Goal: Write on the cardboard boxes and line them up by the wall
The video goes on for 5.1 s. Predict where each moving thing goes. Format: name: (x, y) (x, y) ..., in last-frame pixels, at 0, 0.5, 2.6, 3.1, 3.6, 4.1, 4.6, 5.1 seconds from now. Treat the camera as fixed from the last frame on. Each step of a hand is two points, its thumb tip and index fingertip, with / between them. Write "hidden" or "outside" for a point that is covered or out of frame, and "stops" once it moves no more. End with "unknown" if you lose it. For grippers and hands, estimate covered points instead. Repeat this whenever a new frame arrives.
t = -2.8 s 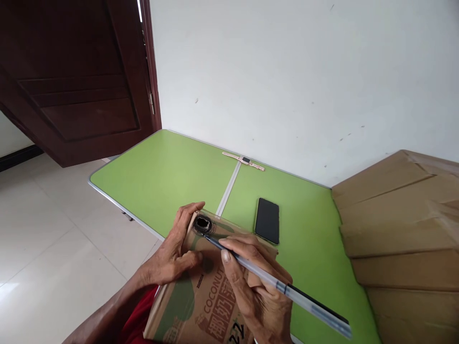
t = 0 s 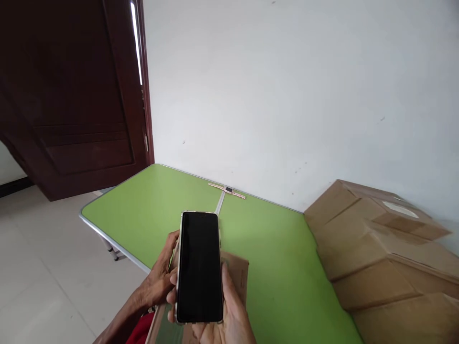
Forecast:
printed coconut cardboard box: (233, 277) (224, 266) hidden (161, 244) (165, 212) (158, 164) (164, 154) (163, 152)
black smartphone: (199, 268) (195, 268) (248, 249) stops

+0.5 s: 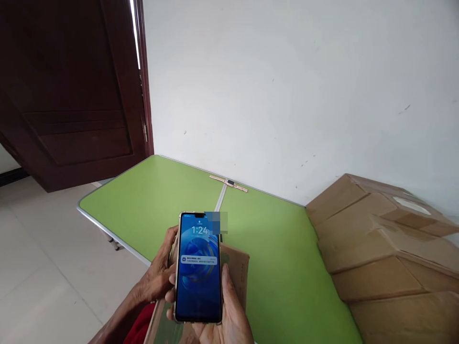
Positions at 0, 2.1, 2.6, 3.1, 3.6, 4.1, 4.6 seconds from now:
printed coconut cardboard box: (235, 272) hidden (163, 244) (166, 207) (158, 156) (164, 145) (163, 143)
black smartphone: (199, 268) (250, 244) stops

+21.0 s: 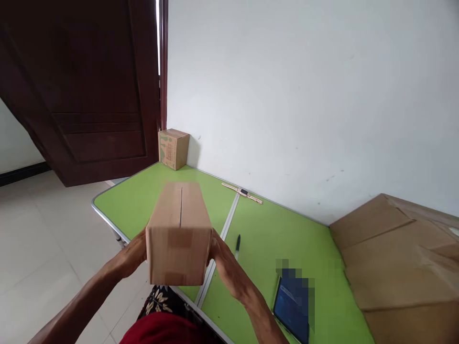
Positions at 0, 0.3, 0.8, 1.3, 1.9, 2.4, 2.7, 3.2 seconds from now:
plain cardboard box with corner hole: (179, 234) (180, 205) (170, 180) (161, 160) (166, 154) (196, 171) stops
right hand: (210, 238)/(192, 227) (203, 207)/(195, 227) (179, 205)/(182, 199) (170, 171)/(171, 172) (189, 208)/(186, 214) unknown

